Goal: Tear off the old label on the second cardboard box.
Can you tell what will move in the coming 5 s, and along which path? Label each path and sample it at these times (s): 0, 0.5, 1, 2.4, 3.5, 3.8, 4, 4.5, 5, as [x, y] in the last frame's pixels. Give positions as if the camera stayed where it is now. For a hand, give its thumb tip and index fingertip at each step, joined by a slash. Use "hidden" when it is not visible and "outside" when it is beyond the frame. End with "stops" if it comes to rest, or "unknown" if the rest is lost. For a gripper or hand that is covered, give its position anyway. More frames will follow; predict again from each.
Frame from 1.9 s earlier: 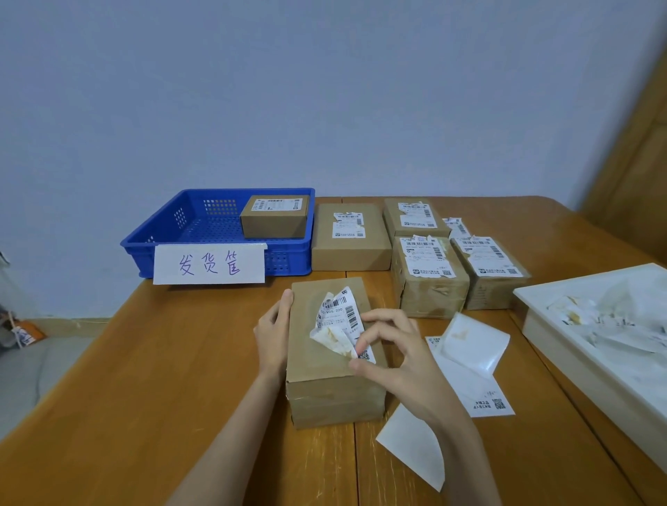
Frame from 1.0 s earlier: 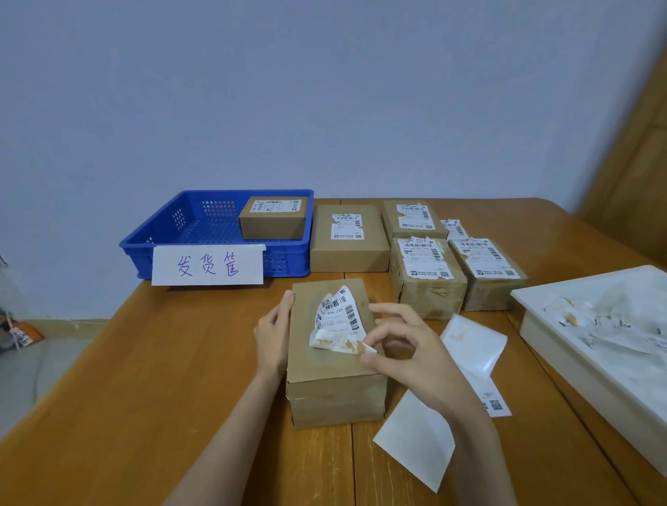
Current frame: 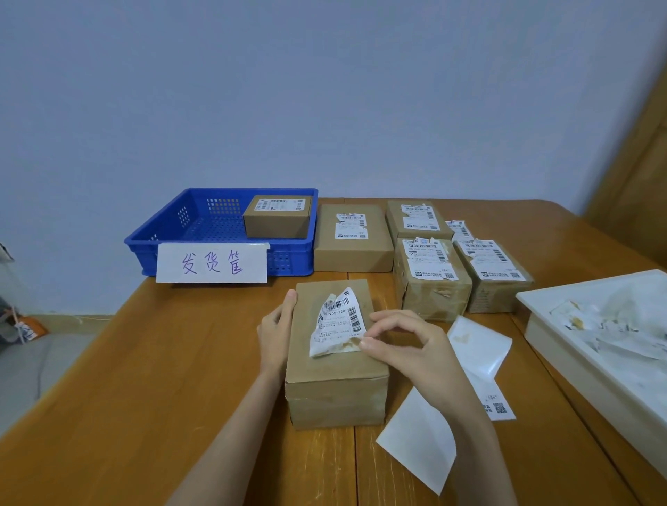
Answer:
torn white shipping label: [337, 324] [342, 322] [340, 321] [338, 328] [344, 340] [345, 337] [345, 334] [340, 334] [337, 330]
right hand: [360, 347]/[365, 340] [359, 336]/[371, 339] [326, 343]/[351, 314] [330, 315]/[337, 325] [339, 287]/[348, 313] [354, 304]/[351, 297] [359, 298]/[358, 303] [354, 309]/[358, 310] [356, 307]/[353, 302]

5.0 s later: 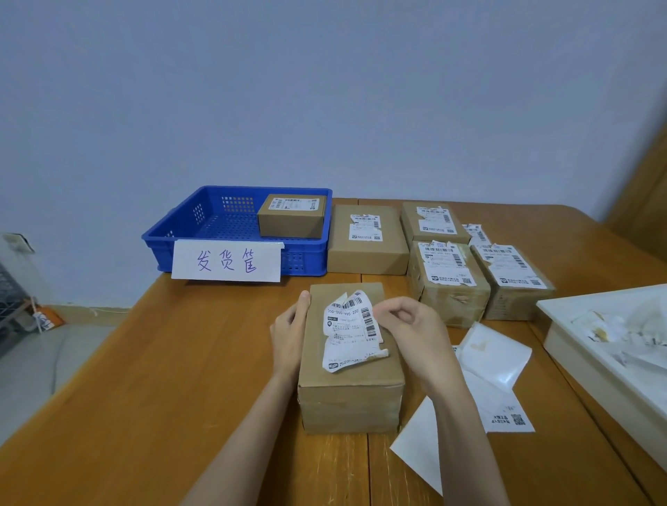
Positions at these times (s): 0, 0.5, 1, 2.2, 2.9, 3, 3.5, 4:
torn white shipping label: [352, 333] [350, 332] [353, 336] [359, 322] [366, 316] [367, 316] [402, 297] [453, 290]
left hand: [308, 291]/[312, 327] [308, 292]/[309, 329] [310, 290]/[308, 326] [308, 292]/[313, 328] [306, 292]/[317, 325] [306, 292]/[317, 325] [308, 292]/[318, 326] [317, 219]/[323, 221]
right hand: [373, 311]/[369, 306] [366, 313]/[363, 321] [346, 380]/[351, 332] [390, 286]/[366, 318] [368, 322]/[375, 304] [368, 320]/[374, 303] [392, 300]/[395, 299] [439, 290]/[451, 281]

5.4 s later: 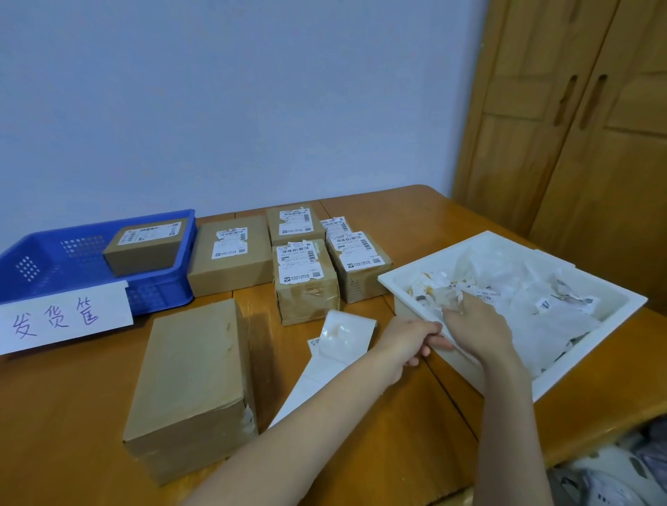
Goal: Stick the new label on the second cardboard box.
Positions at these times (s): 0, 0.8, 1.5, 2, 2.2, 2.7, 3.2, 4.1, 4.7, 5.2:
long white shipping label strip: [321, 371] [321, 371] [330, 395] [324, 391] [325, 391] [319, 396] [319, 395] [318, 406] [316, 409] [315, 413]
left hand: [438, 322]/[442, 334] [436, 318]/[444, 335] [330, 317]/[324, 313] [328, 319]/[331, 329] [323, 310]/[328, 313] [319, 302]/[328, 308] [320, 312]/[328, 307] [332, 319]/[329, 313] [337, 325]/[326, 315] [338, 331]/[335, 317]
right hand: [450, 307]/[446, 308] [456, 273]/[486, 276] [345, 345]/[358, 337] [369, 302]/[356, 300] [369, 324]/[363, 299] [333, 320]/[336, 312] [333, 328]/[343, 304] [380, 303]/[361, 315] [342, 320]/[342, 317] [331, 322]/[335, 317]

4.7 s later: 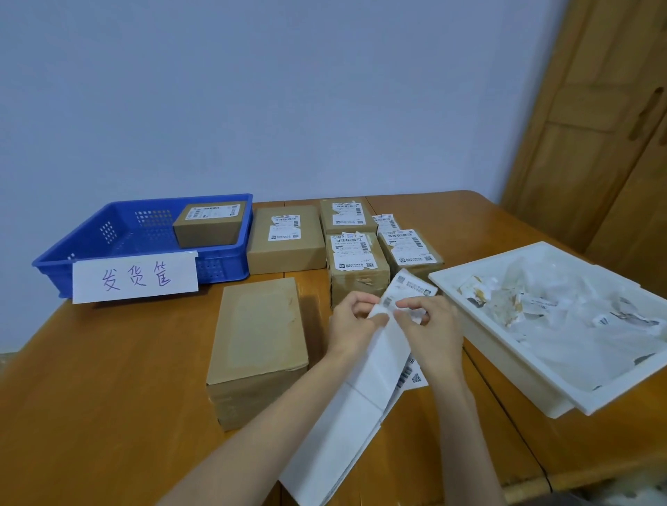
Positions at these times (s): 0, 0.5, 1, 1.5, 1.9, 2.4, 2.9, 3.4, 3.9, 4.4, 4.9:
left hand: [389, 314]/[379, 302] [390, 319]/[389, 306] [388, 318]/[389, 305] [395, 317]/[394, 307] [386, 319]/[388, 310] [372, 315]/[373, 309] [394, 321]/[382, 304] [389, 324]/[387, 304] [404, 322]/[392, 323] [389, 327]/[381, 321] [389, 328]/[381, 316]
right hand: [395, 309]/[395, 306] [385, 310]/[388, 305] [395, 305]/[390, 305] [409, 308]/[401, 307] [412, 307]/[405, 309] [410, 308]/[400, 308] [399, 316]/[395, 317] [405, 313]/[401, 316] [401, 306]/[398, 317] [396, 313]/[384, 315] [404, 314]/[399, 317]

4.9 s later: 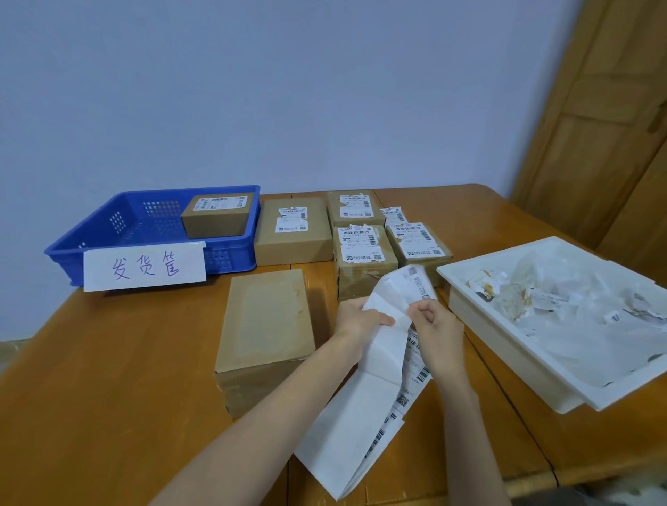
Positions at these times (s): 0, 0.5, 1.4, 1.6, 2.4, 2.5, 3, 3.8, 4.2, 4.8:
long white shipping label strip: [377, 383] [381, 384] [387, 388] [386, 388] [378, 390] [379, 390] [389, 392] [396, 393] stops
left hand: [396, 320]/[388, 308] [396, 327]/[392, 309] [392, 330]/[390, 306] [392, 333]/[391, 308] [385, 298]/[390, 302] [386, 301]/[394, 306] [379, 301]/[390, 307] [393, 299]/[394, 308] [386, 302]/[388, 313] [386, 306]/[387, 314]
right hand: [411, 307]/[406, 310] [415, 311]/[409, 315] [405, 303]/[399, 306] [406, 303]/[402, 306] [395, 309]/[397, 305] [393, 312]/[396, 308] [431, 299]/[424, 321] [402, 294]/[399, 311] [408, 296]/[416, 323] [416, 299]/[412, 304]

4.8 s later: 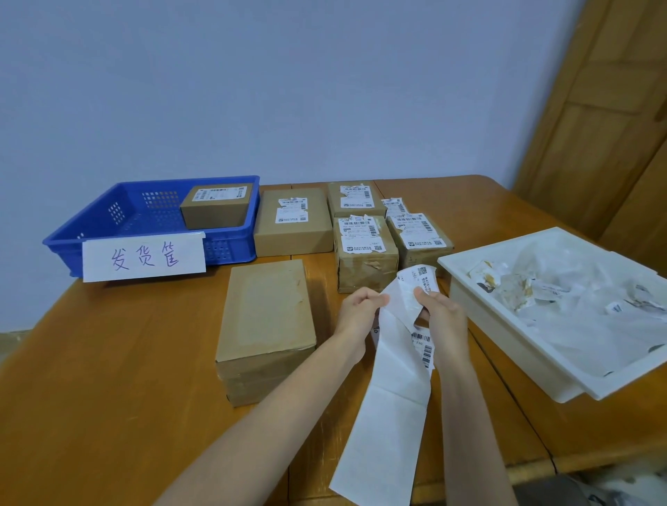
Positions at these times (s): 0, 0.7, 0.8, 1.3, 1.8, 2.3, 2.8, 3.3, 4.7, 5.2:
left hand: [387, 297]/[388, 305] [375, 288]/[375, 291] [392, 287]/[374, 290] [396, 300]/[399, 311] [392, 296]/[398, 306] [396, 291]/[399, 304] [403, 305]/[406, 307] [393, 285]/[401, 295] [385, 281]/[397, 294] [387, 286]/[390, 300]
right hand: [417, 290]/[413, 295] [399, 302]/[397, 309] [404, 296]/[400, 305] [409, 293]/[403, 307] [418, 286]/[404, 304] [404, 296]/[398, 301] [417, 298]/[414, 303] [398, 277]/[389, 298] [418, 274]/[398, 284] [404, 274]/[396, 292]

